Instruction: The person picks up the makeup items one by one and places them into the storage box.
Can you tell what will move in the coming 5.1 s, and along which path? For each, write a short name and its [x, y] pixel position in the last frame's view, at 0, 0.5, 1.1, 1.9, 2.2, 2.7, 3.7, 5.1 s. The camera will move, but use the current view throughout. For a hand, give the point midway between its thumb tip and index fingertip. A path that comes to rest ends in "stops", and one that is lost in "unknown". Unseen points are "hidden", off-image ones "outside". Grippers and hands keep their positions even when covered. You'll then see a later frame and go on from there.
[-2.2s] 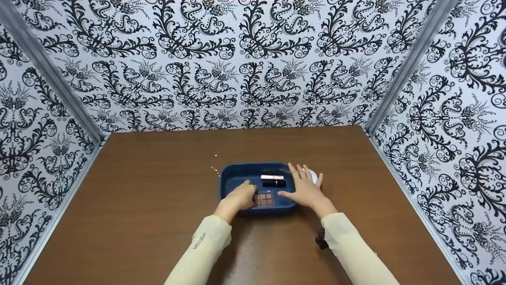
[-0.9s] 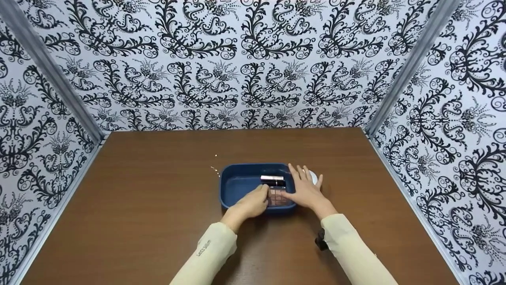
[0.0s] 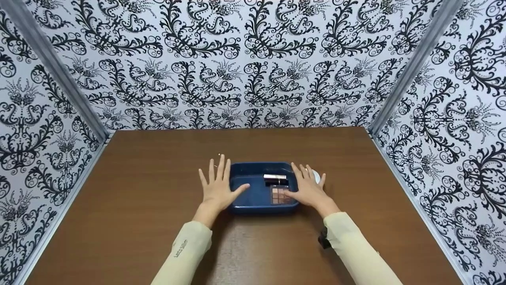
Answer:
small white cream jar: hidden hidden hidden [309, 195] [309, 195] [309, 195] [308, 192] [304, 169]

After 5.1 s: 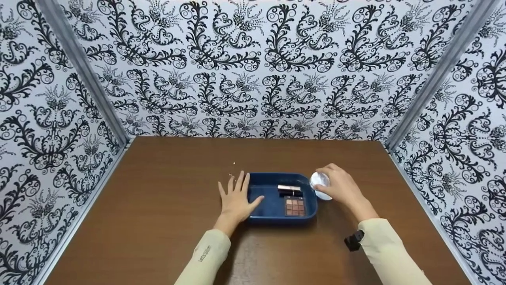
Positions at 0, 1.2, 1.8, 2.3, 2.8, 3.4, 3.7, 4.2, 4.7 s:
small white cream jar: [319, 181] [277, 182] [271, 188] stops
right hand: [317, 181] [275, 183] [269, 189] [272, 193] [274, 192] [289, 182] [299, 180] [315, 182] [320, 188]

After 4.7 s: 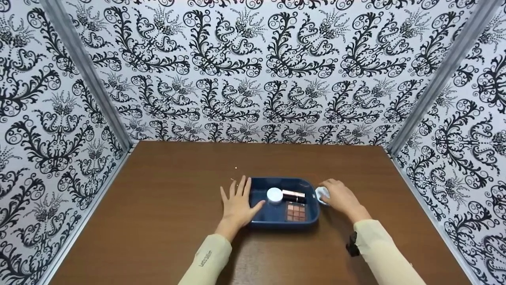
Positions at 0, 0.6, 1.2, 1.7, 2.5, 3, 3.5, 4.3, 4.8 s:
flat round white compact: [326, 196] [325, 194] [325, 195] [325, 194] [325, 195] [328, 194] [329, 190] [330, 184] [328, 179]
right hand: [322, 193] [322, 199] [324, 198] [323, 198] [324, 198] [327, 196] [328, 192] [329, 186] [327, 181]

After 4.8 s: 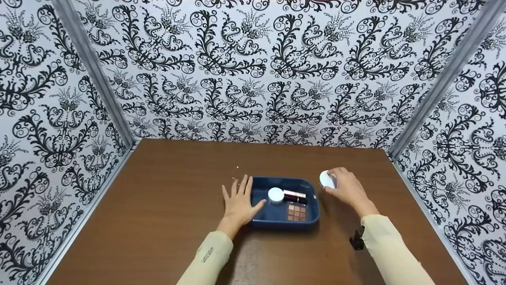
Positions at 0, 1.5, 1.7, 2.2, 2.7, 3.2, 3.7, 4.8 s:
flat round white compact: [329, 180] [302, 184] [298, 188] [288, 197] [282, 204] [278, 210] [276, 210] [273, 211]
right hand: [328, 182] [301, 187] [297, 191] [287, 200] [281, 208] [278, 214] [277, 217] [274, 217]

